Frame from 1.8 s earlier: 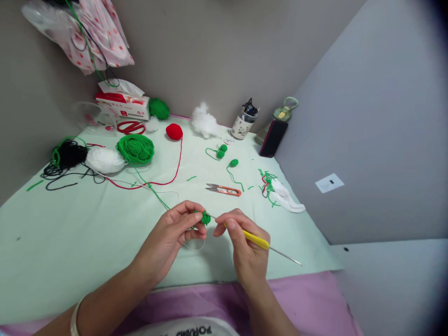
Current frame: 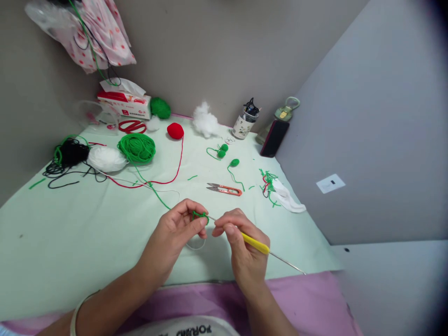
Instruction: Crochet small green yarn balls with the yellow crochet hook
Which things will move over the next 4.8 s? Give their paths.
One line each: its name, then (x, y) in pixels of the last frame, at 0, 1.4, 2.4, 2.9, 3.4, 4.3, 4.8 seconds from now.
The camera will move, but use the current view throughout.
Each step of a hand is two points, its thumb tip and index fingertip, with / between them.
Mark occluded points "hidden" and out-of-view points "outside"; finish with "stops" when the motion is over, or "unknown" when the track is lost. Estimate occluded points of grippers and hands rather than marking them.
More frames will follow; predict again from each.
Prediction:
yellow crochet hook: (253, 243) (241, 222) (244, 230) (260, 231) (259, 231) (249, 236) (255, 227)
small green crochet piece: (203, 217) (210, 216) (214, 221) (232, 226) (229, 224) (226, 219) (222, 220)
left hand: (209, 215)/(206, 216) (213, 215)/(209, 205) (216, 215)/(215, 205) (195, 207)/(196, 199) unknown
right hand: (223, 222)/(214, 227) (213, 216)/(220, 217) (222, 223)/(226, 222) (233, 224)/(241, 225) (231, 222)/(238, 225) (227, 221)/(234, 215) (234, 221)/(232, 215)

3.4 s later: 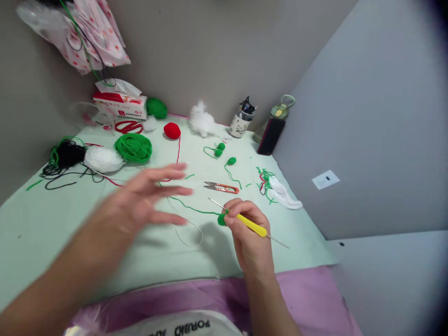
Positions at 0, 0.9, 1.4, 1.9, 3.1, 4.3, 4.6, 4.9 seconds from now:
yellow crochet hook: (251, 225) (241, 230) (246, 222) (249, 221) (257, 217) (257, 248) (260, 214) (250, 208)
small green crochet piece: (222, 219) (219, 215) (216, 216) (215, 217) (206, 213) (209, 216) stops
right hand: (224, 217)/(231, 219) (221, 217)/(226, 210) (227, 216)/(225, 210) (227, 214)/(221, 212) (235, 211)/(226, 212) (229, 231)/(216, 227) (242, 210)/(231, 214) (241, 204)/(232, 212)

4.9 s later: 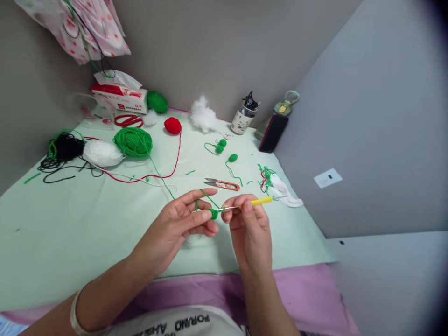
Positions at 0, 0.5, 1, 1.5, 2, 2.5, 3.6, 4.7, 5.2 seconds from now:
yellow crochet hook: (255, 203) (264, 214) (266, 224) (241, 243) (255, 208) (266, 226) (264, 227) (257, 208) (264, 217)
right hand: (245, 198)/(236, 207) (240, 210)/(228, 214) (236, 215)/(225, 213) (225, 218)/(213, 213) (237, 205)/(226, 207) (239, 217)/(226, 216) (235, 218)/(223, 214) (241, 206)/(230, 209) (241, 214)/(228, 214)

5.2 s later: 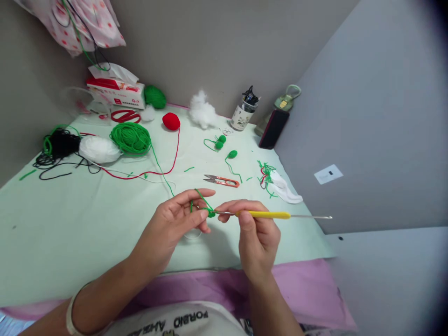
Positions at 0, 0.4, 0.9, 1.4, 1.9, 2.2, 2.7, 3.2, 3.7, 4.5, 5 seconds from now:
yellow crochet hook: (265, 215) (232, 259) (238, 244) (258, 209) (252, 244) (264, 214) (268, 216) (262, 207) (262, 237) (256, 215) (265, 216)
left hand: (211, 207)/(213, 193) (218, 207)/(217, 190) (219, 208)/(219, 191) (216, 208)/(218, 194) (218, 212)/(213, 189) (216, 205)/(218, 191) (214, 202)/(217, 193) (213, 209)/(216, 193) (220, 209)/(220, 192) (217, 207)/(218, 193) (215, 209)/(216, 194)
right hand: (241, 211)/(227, 211) (224, 221)/(211, 216) (222, 217)/(212, 209) (237, 204)/(226, 206) (222, 225)/(211, 217) (240, 209)/(228, 210) (238, 208)/(228, 206) (243, 206)/(230, 209) (229, 220)/(218, 212) (237, 208)/(226, 209) (241, 212)/(228, 212)

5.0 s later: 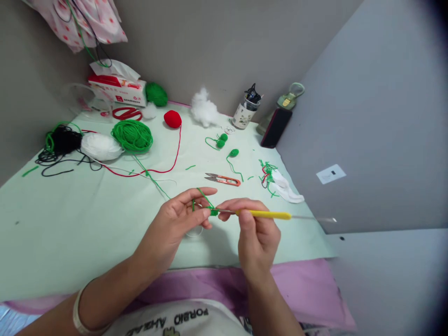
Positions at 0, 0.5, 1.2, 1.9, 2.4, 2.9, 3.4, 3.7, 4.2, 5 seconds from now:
yellow crochet hook: (265, 214) (266, 211) (252, 211) (229, 249) (237, 259) (265, 222) (232, 245) (252, 209) (263, 221) (257, 216)
left hand: (214, 206)/(216, 191) (215, 204)/(218, 190) (218, 205)/(219, 190) (217, 209)/(212, 182) (217, 205)/(219, 191) (213, 202)/(216, 190) (217, 205)/(220, 191) (216, 207)/(219, 191) (215, 207)/(213, 187) (220, 208)/(219, 187)
right hand: (241, 209)/(228, 209) (242, 207)/(228, 208) (232, 202)/(221, 204) (217, 220)/(206, 210) (221, 221)/(209, 215) (236, 212)/(226, 208) (223, 215)/(212, 208) (234, 204)/(223, 205) (237, 214)/(223, 210) (229, 209)/(219, 206)

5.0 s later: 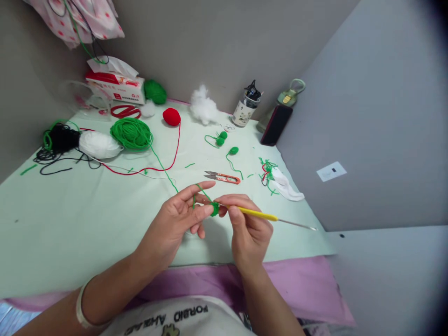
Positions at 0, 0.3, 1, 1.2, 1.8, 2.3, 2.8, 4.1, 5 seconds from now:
yellow crochet hook: (255, 214) (266, 217) (255, 230) (229, 248) (249, 227) (257, 200) (269, 222) (252, 208) (262, 210)
small green crochet piece: (214, 209) (205, 201) (210, 206) stops
left hand: (218, 206)/(217, 184) (212, 198)/(215, 186) (215, 205)/(212, 185) (216, 203)/(216, 188) (214, 202)/(219, 191) (215, 206)/(218, 191) (213, 206)/(213, 187) (215, 203)/(218, 190) (213, 201)/(217, 187)
right hand: (227, 206)/(216, 204) (234, 207)/(224, 202) (226, 215)/(214, 208) (219, 215)/(209, 207) (228, 210)/(218, 203) (242, 199)/(230, 202) (240, 215)/(228, 211) (234, 203)/(222, 204) (239, 205)/(225, 205)

